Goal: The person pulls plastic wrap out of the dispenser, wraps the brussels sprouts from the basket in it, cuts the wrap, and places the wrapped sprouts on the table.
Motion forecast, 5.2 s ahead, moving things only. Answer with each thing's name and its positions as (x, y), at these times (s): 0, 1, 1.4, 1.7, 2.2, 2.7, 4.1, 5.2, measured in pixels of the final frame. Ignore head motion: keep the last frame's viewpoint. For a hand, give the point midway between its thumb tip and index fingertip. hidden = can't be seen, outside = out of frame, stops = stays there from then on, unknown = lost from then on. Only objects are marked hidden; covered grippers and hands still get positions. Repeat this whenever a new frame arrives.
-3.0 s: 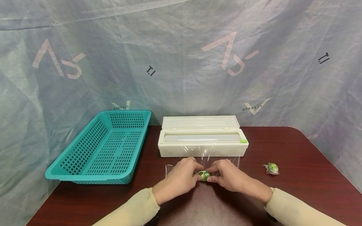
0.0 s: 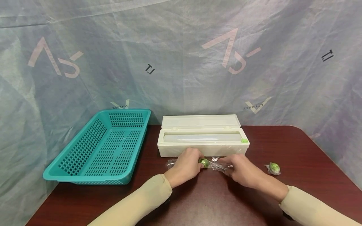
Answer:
left hand: (203, 166) (203, 163) (203, 164) (202, 164) (200, 163) (201, 161) (247, 141) (244, 141)
right hand: (222, 168) (229, 173) (214, 166) (204, 166) (206, 165) (229, 148) (241, 141) (242, 140)

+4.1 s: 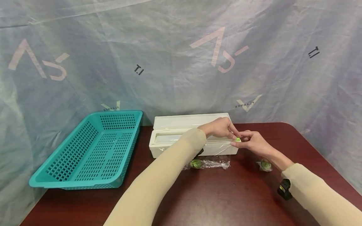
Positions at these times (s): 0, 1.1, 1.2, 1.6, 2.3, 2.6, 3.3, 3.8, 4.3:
green slide cutter: (238, 139) (234, 140) (234, 139) (230, 140) (204, 141) (191, 141) (164, 143) (156, 143) hidden
left hand: (238, 139) (235, 140) (235, 140) (231, 139) (206, 141) (191, 142) (164, 143) (156, 143) (161, 144)

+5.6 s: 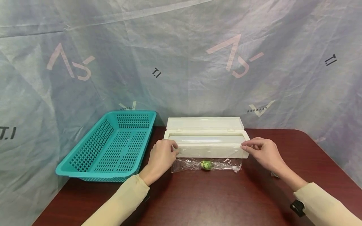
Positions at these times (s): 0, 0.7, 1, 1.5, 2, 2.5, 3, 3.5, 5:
brussels sprout: (206, 165) (206, 165) (206, 165) (206, 165) (207, 165) (207, 165) (207, 165) (206, 165) (205, 174)
sheet of clear plastic wrap: (206, 162) (207, 163) (207, 165) (207, 165) (208, 165) (208, 165) (209, 165) (207, 165) (205, 174)
left hand: (178, 151) (176, 157) (176, 160) (180, 160) (181, 162) (179, 163) (190, 160) (201, 165) (199, 174)
right hand: (243, 147) (244, 154) (244, 155) (241, 160) (240, 164) (238, 165) (237, 161) (212, 165) (210, 180)

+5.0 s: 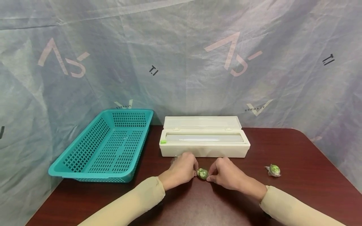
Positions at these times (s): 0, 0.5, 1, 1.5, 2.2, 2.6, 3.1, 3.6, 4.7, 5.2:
brussels sprout: (203, 174) (202, 183) (202, 187) (202, 187) (203, 189) (205, 190) (205, 193) (204, 193) (204, 190) (205, 187)
sheet of clear plastic wrap: (203, 174) (204, 187) (204, 190) (204, 191) (203, 189) (204, 177) (204, 180) (202, 178) (205, 175) (208, 177)
left hand: (196, 174) (195, 178) (196, 181) (204, 185) (205, 186) (206, 190) (205, 194) (206, 189) (210, 194) (206, 188)
right hand: (208, 180) (208, 193) (205, 199) (214, 208) (210, 205) (207, 187) (204, 180) (203, 183) (205, 174) (208, 174)

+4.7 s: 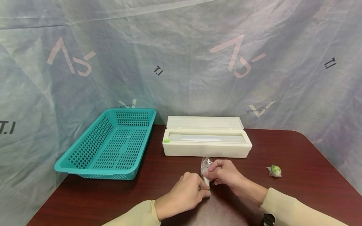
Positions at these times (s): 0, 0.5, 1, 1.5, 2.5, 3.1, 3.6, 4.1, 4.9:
sheet of clear plastic wrap: (206, 175) (210, 176) (209, 185) (206, 189) (205, 186) stops
left hand: (211, 193) (207, 186) (206, 187) (205, 184) (204, 186) (206, 179) (206, 185) stops
right hand: (207, 173) (210, 173) (210, 188) (206, 196) (206, 185) (206, 180) (203, 183) (203, 186) (203, 183)

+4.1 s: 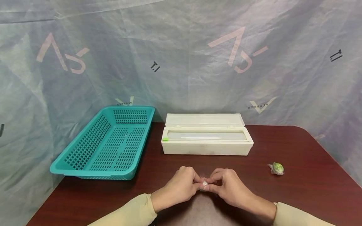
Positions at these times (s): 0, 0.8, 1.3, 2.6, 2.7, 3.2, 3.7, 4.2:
left hand: (206, 186) (205, 185) (204, 185) (202, 185) (203, 185) (208, 178) (207, 188) (207, 190)
right hand: (203, 186) (203, 183) (206, 185) (205, 187) (206, 185) (210, 181) (205, 186) (206, 187)

